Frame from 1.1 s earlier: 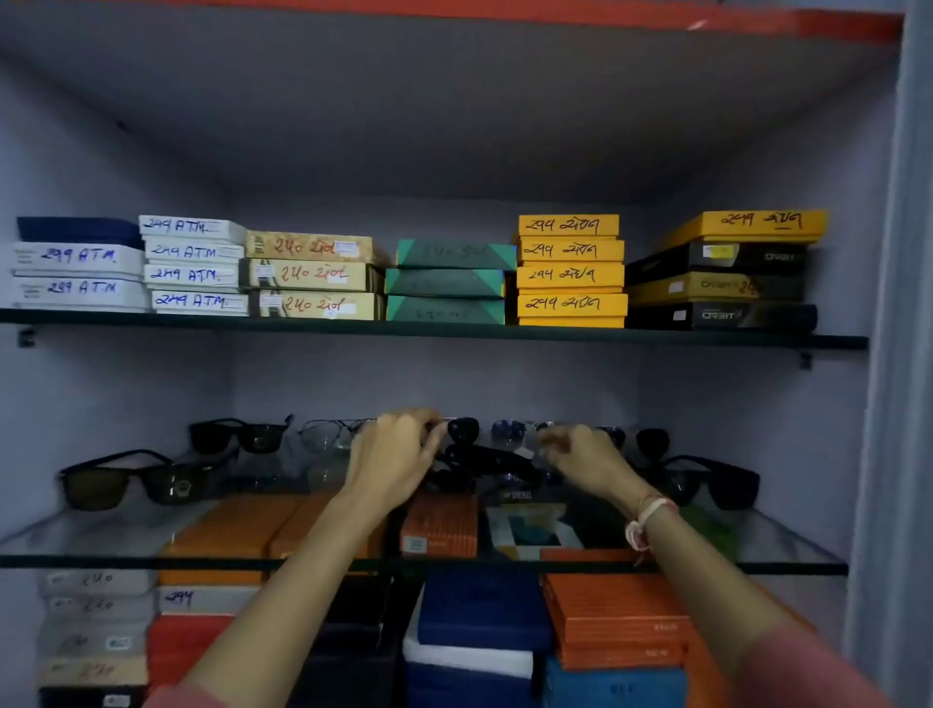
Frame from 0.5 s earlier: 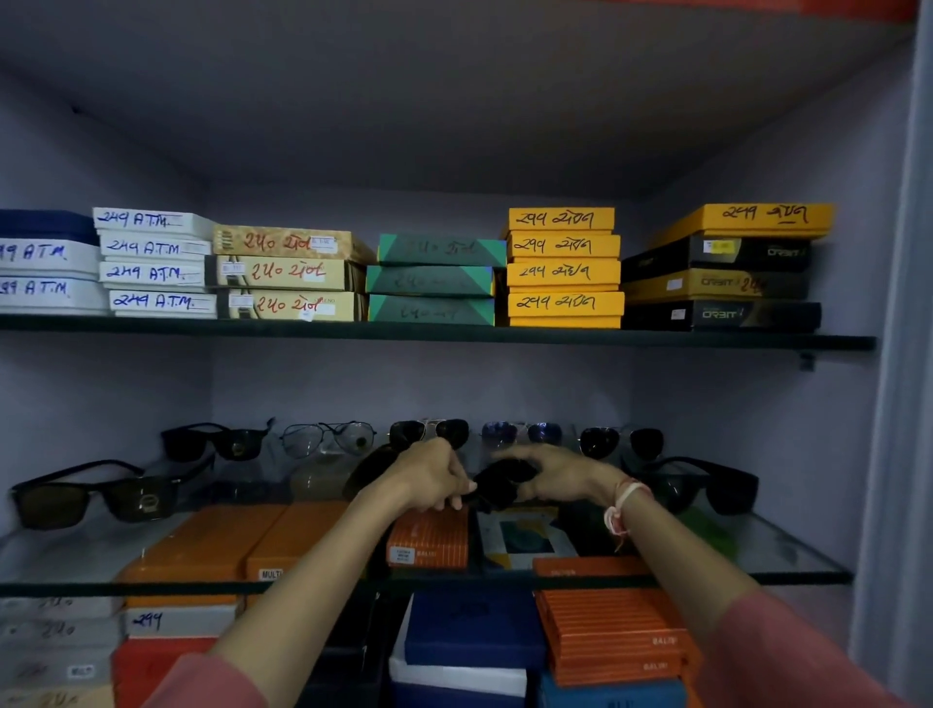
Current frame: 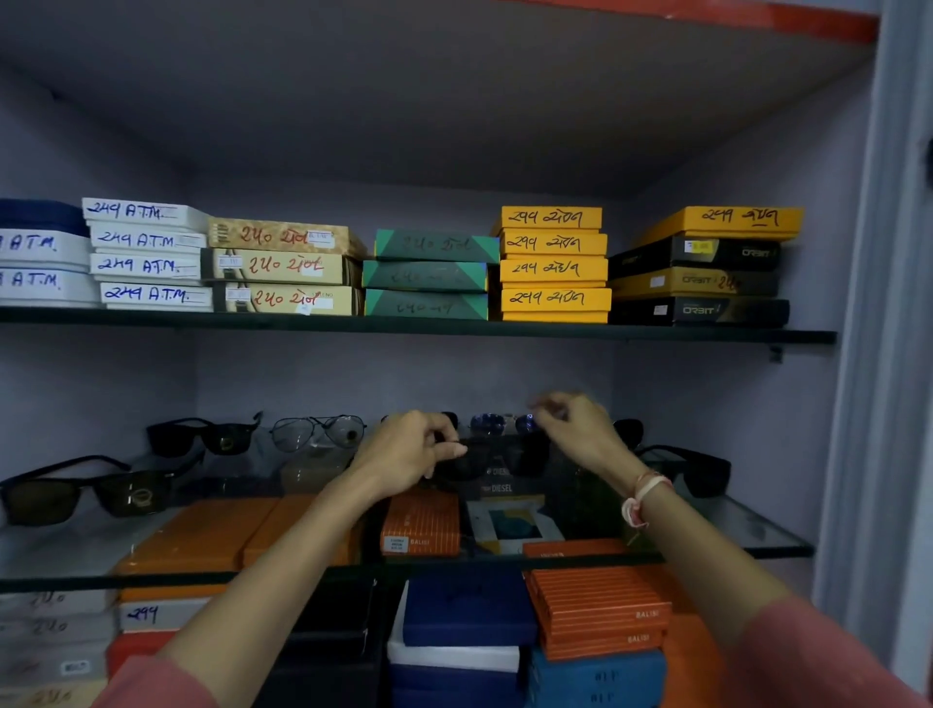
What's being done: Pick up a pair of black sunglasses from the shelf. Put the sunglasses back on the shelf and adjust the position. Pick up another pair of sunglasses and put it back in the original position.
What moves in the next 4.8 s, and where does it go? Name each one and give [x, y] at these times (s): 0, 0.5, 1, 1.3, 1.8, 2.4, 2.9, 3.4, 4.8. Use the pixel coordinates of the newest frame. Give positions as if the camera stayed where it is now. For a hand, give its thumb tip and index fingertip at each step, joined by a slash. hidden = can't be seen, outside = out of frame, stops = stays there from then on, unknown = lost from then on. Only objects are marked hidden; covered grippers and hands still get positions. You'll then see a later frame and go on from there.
black sunglasses: [494, 455] [502, 448] [531, 459] [545, 467] [556, 479] [539, 475] stops
dark sunglasses with gradient lenses: hidden hidden hidden [432, 474] [432, 474] [432, 474] [396, 461] [388, 456] [433, 479]
left hand: [466, 444]/[456, 449] [470, 422]/[456, 430] [488, 441]/[467, 451] [492, 437]/[467, 438] [505, 450]/[484, 454] [410, 433]/[392, 433] [352, 457]/[339, 456] [339, 412]/[335, 423] [389, 449]/[358, 459]
right hand: [534, 410]/[524, 405] [534, 429]/[537, 426] [576, 406]/[578, 408] [584, 429]/[606, 443] [587, 453]/[613, 454] [488, 425]/[499, 426] [422, 454]/[429, 442] [403, 444]/[408, 434] [460, 452]/[481, 445]

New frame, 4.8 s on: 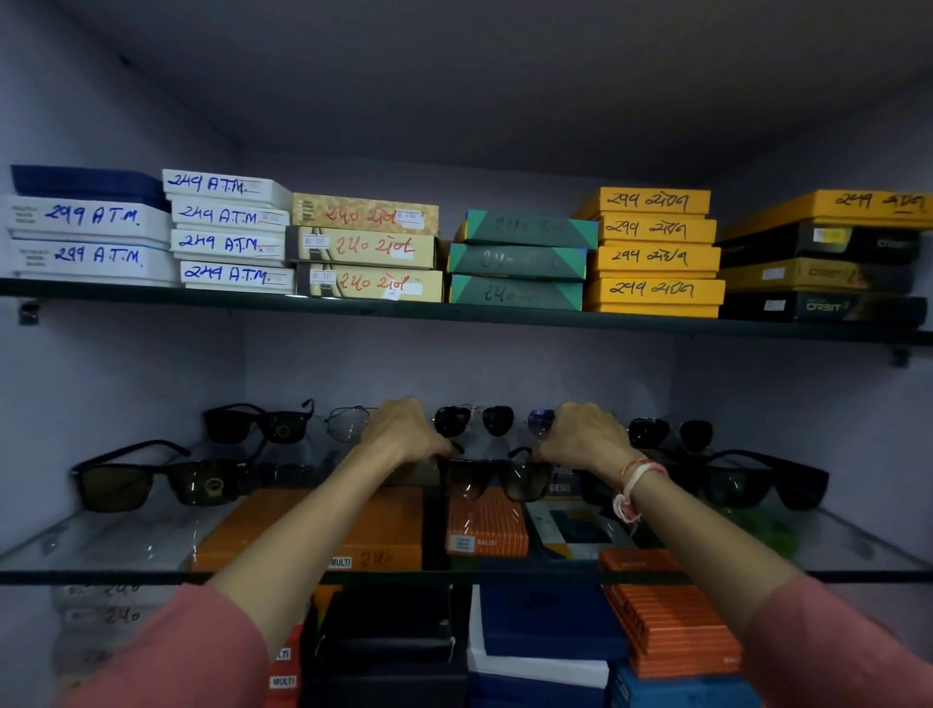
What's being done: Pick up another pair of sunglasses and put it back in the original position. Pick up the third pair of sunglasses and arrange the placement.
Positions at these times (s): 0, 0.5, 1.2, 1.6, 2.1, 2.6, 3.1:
brown-tinted sunglasses: hidden [386, 451] [368, 425] [370, 429] [364, 439] [353, 469] [348, 471]
left hand: [458, 444]/[428, 454] [389, 460]/[361, 445] [337, 420]/[326, 413] [321, 417]/[301, 426] [302, 413]/[278, 427] [300, 439]/[276, 441] [311, 426]/[268, 441]
right hand: [533, 450]/[556, 444] [473, 418]/[511, 425] [396, 420]/[407, 418] [384, 404]/[402, 399] [408, 405]/[425, 412] [413, 434]/[423, 428] [389, 424]/[429, 445]

